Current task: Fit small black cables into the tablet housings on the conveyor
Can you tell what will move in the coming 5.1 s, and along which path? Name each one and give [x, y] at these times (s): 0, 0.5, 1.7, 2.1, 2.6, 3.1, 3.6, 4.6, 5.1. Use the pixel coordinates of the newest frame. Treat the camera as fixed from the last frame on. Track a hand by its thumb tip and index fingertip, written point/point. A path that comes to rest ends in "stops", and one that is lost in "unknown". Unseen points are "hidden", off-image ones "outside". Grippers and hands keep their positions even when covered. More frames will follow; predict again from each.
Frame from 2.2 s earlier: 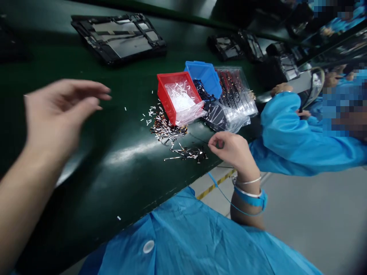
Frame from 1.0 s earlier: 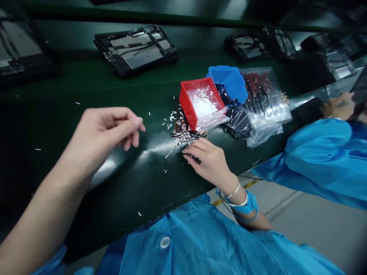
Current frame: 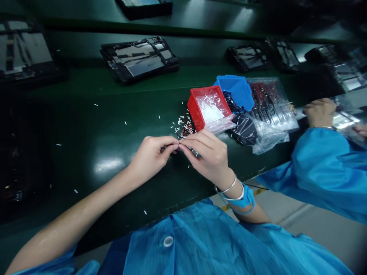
open black tablet housing: [140, 59] [140, 59] [140, 59] [134, 57] [130, 56] [136, 154] [140, 158] stops
small black cable: [179, 144] [185, 140] [192, 140] [201, 139] [200, 147] [152, 180] [114, 162] [120, 159] [122, 155]
left hand: [179, 146]/[183, 151] [182, 147]/[187, 142] [186, 148]/[189, 122] unknown
right hand: [182, 145]/[179, 147] [188, 139]/[183, 142] [180, 145]/[182, 146] [192, 138]/[196, 141] [188, 144]/[192, 148] [152, 170]/[160, 165] [108, 161]/[122, 159] [123, 153]/[124, 154] [126, 151]/[124, 154]

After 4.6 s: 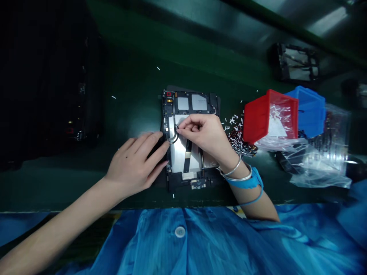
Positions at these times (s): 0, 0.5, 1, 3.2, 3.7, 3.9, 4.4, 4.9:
open black tablet housing: [188, 142] [188, 142] [188, 142] hidden [271, 2] stops
small black cable: hidden hidden hidden [260, 178] [267, 181] [290, 173] [282, 181] [285, 160]
left hand: [163, 159]/[169, 144] [166, 160]/[177, 148] [165, 160]/[179, 148] unknown
right hand: [178, 130]/[178, 132] [179, 129]/[178, 131] [176, 123]/[178, 125] [268, 182]/[264, 181] [280, 185]/[276, 185] [298, 187]/[293, 187] [292, 189]/[282, 188] [287, 166]/[284, 163]

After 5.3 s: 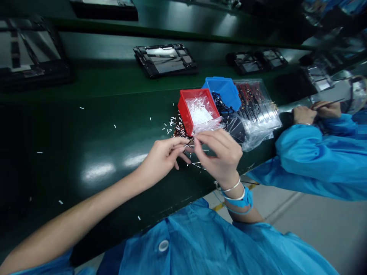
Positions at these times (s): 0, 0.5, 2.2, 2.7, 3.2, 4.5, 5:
open black tablet housing: [166, 60] [166, 60] [166, 60] [153, 49] [140, 39] [139, 176] [139, 176]
small black cable: [190, 141] [180, 142] [216, 124] [215, 115] [232, 117] [95, 194] [96, 191]
left hand: [186, 146]/[193, 146] [182, 142]/[188, 142] [133, 62]/[129, 66] unknown
right hand: [199, 138]/[192, 140] [182, 142]/[180, 141] [208, 122]/[200, 121] [208, 125]/[198, 120] [216, 120]/[213, 111] [112, 183]/[108, 179] [116, 178]/[114, 178]

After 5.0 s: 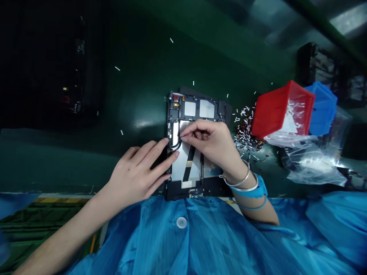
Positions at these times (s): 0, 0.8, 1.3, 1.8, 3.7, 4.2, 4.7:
open black tablet housing: [195, 148] [195, 148] [195, 148] [195, 148] [192, 132] [195, 44] outside
small black cable: [177, 144] [180, 136] [181, 135] [187, 133] [188, 116] hidden hidden
small black cable: hidden hidden hidden hidden hidden [275, 161] [262, 157]
left hand: [166, 170]/[176, 153] [171, 174]/[177, 152] [175, 176]/[179, 153] [178, 161]/[183, 143] unknown
right hand: [181, 138]/[180, 137] [184, 129]/[183, 130] [186, 129]/[182, 131] [190, 126]/[187, 128] [230, 167]/[220, 158] [283, 166]/[277, 165] [271, 161]/[264, 164]

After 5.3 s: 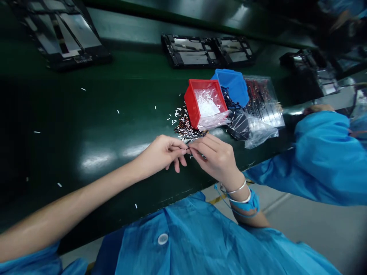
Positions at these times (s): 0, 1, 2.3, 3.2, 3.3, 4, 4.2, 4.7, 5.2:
open black tablet housing: [191, 51] [191, 51] [175, 44] [133, 143] [142, 149] [150, 147] stops
small black cable: [188, 147] [182, 139] [210, 126] [200, 144] [193, 151] [126, 148] [125, 148] [127, 144] [128, 145]
left hand: [188, 152]/[190, 158] [180, 143]/[187, 148] [156, 35]/[151, 36] [137, 177]/[130, 174] [146, 194]/[146, 186] [114, 175]/[123, 158] [113, 175]/[124, 158] [129, 171]/[130, 154] [130, 171]/[132, 154]
right hand: [192, 147]/[189, 152] [185, 142]/[178, 144] [204, 125]/[201, 125] [189, 139]/[192, 141] [177, 145]/[179, 146] [136, 149]/[126, 145] [134, 149]/[126, 146] [132, 139]/[132, 141] [135, 138]/[131, 141]

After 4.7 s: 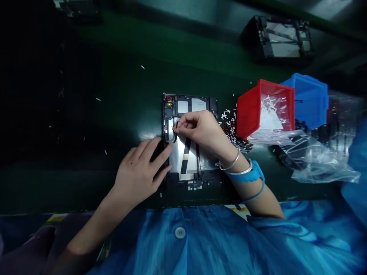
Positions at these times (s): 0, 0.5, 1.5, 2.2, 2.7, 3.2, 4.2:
open black tablet housing: [190, 143] [190, 143] [190, 143] [194, 139] [210, 94] [237, 19] [237, 19]
small black cable: [174, 134] [173, 135] [176, 131] [176, 124] hidden hidden hidden
small black cable: hidden hidden hidden hidden hidden [258, 182] [248, 178]
left hand: [167, 162]/[172, 144] [167, 161]/[172, 145] [170, 161]/[177, 144] [165, 178]/[163, 148] unknown
right hand: [176, 130]/[176, 132] [179, 129]/[174, 131] [177, 124]/[175, 123] [209, 167]/[212, 154] [287, 180]/[279, 179] [263, 183]/[256, 187] [258, 184]/[247, 183]

